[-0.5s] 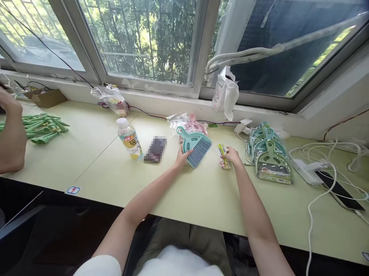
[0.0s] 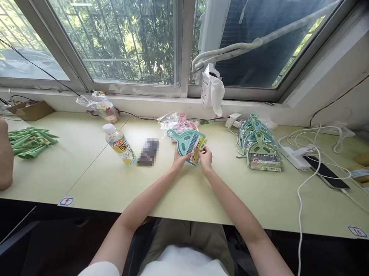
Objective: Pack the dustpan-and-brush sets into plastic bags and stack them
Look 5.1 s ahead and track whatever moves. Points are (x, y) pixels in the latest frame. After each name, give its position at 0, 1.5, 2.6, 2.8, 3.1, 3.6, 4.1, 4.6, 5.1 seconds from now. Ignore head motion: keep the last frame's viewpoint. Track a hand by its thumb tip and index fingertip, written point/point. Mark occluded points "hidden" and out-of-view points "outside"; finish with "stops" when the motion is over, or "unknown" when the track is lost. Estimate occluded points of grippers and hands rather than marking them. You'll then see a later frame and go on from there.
teal dustpan-and-brush set: (189, 143) (209, 138) (198, 144) (203, 140) (191, 146) (194, 139) (198, 134) (196, 137) (199, 137)
yellow-green label card: (198, 150) (216, 141) (206, 146) (209, 143) (199, 148) (202, 145) stops
clear plastic bag: (170, 123) (176, 136) (168, 131) (174, 133) (171, 130) (182, 131) (191, 125) (192, 129) (197, 130)
left hand: (193, 152)/(184, 143) (181, 152)/(187, 151) (174, 142)/(177, 138) (173, 141)/(175, 137) (175, 142)/(177, 138) (165, 142)/(155, 139) (191, 142)/(186, 133) (198, 148)/(187, 135) (197, 149)/(186, 134)
right hand: (194, 148)/(198, 148) (215, 147)/(216, 144) (207, 149)/(208, 145) (210, 145)/(212, 142) (201, 149)/(201, 145) (202, 148)/(204, 145) (204, 145)/(206, 143) (204, 146)/(207, 143) (207, 144)/(209, 140)

